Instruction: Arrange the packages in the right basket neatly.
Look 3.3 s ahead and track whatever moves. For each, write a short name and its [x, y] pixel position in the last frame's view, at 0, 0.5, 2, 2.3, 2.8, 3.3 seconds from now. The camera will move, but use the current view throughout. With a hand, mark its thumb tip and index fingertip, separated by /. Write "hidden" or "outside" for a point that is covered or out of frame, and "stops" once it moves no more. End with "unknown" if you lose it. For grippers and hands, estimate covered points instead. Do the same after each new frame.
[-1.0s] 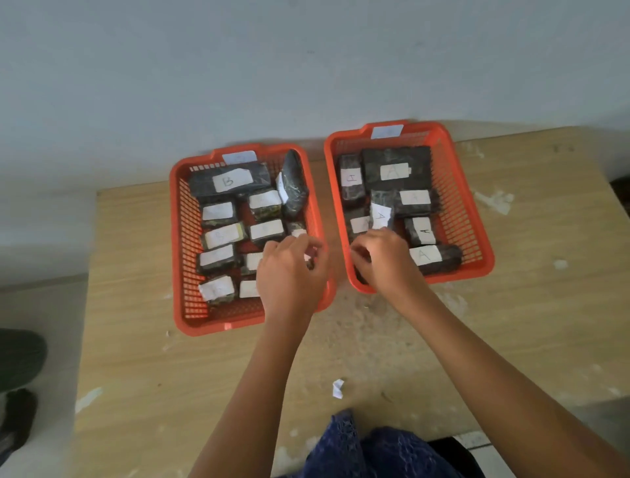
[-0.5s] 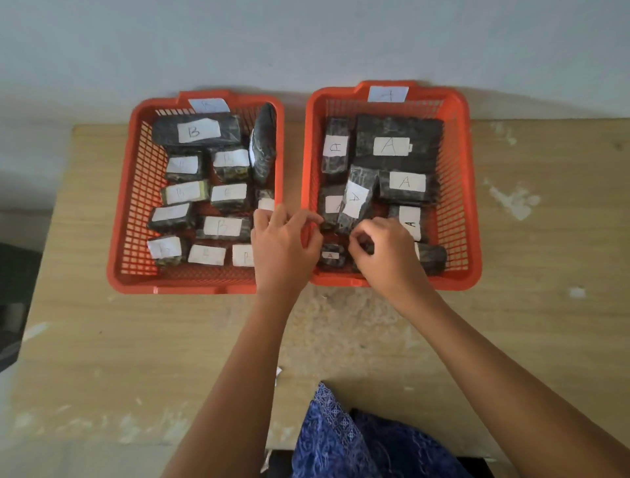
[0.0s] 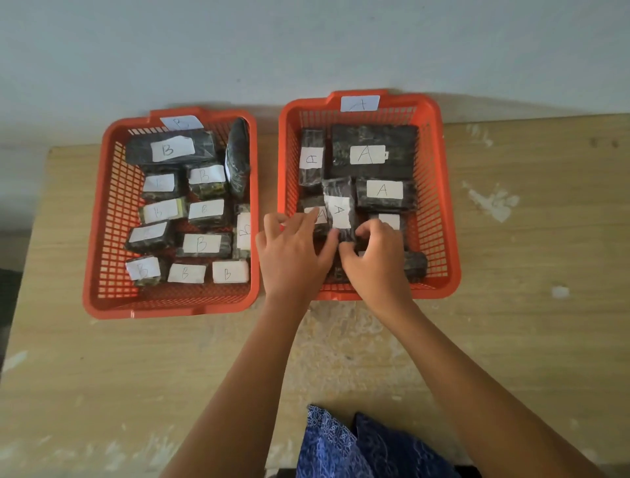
slim black wrapped package labeled A: [340, 209] [373, 192] [383, 150] [388, 163] stops
left hand: [329, 229]/[312, 216] [319, 224]/[323, 204] [358, 165]/[363, 128] [375, 180]/[375, 144] [337, 208]/[347, 195] [316, 272]/[322, 249]
right hand: [346, 243]/[356, 234] [376, 215]/[387, 208] [404, 231]/[393, 196] [405, 231]/[392, 196] [391, 243]/[390, 223] [388, 295]/[379, 257]

